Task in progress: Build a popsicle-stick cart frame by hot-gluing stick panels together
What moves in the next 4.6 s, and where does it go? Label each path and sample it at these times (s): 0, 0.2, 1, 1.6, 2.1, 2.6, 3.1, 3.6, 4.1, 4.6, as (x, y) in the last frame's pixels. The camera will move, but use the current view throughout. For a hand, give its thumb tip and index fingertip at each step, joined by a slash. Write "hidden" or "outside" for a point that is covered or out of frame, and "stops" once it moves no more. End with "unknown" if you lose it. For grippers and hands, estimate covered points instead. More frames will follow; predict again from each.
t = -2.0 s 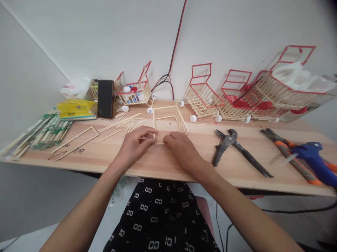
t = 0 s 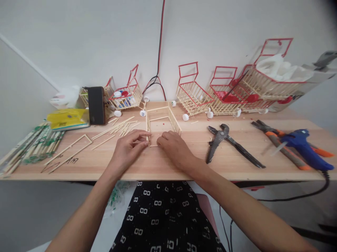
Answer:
wooden stick cart frame: (162, 125) (163, 125) (163, 125) (165, 119) (163, 112) stops
left hand: (148, 142)/(152, 136) (148, 142)/(151, 136) (147, 142)/(152, 136) (149, 133)/(154, 128) (148, 123)/(153, 119) stops
right hand: (161, 143)/(161, 147) (161, 143)/(161, 148) (161, 144)/(160, 147) (162, 137)/(162, 140) (159, 128)/(159, 130) (159, 130)/(159, 132) stops

